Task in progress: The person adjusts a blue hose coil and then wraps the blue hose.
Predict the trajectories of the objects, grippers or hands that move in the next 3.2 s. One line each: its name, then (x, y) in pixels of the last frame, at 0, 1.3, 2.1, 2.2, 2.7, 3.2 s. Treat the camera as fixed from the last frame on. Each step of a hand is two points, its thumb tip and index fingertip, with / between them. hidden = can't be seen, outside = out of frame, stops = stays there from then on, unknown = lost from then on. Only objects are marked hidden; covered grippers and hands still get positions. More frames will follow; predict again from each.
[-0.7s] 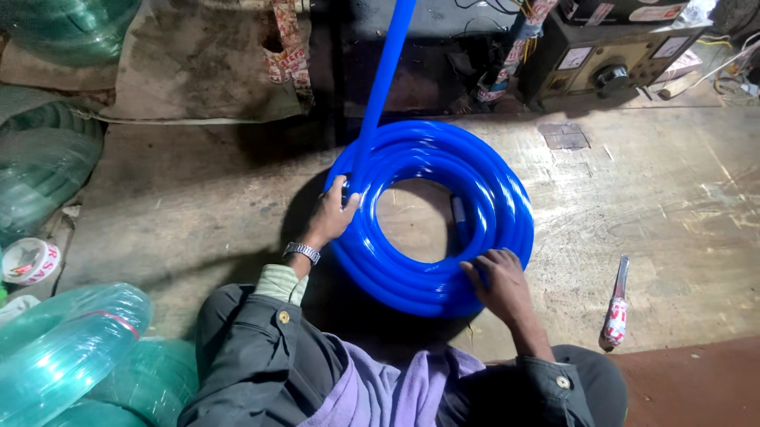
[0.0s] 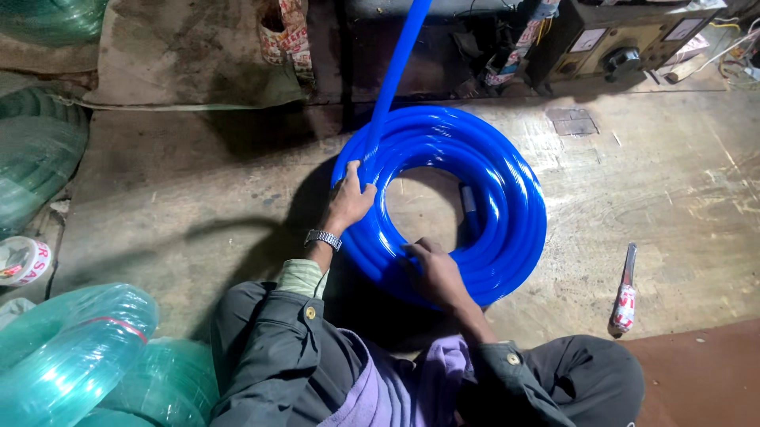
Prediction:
left hand: (370, 185)/(360, 163) (365, 184)/(359, 156) (371, 186)/(375, 170) stops
right hand: (400, 263)/(402, 249) (379, 252)/(381, 234) (445, 57)/(455, 36) unknown

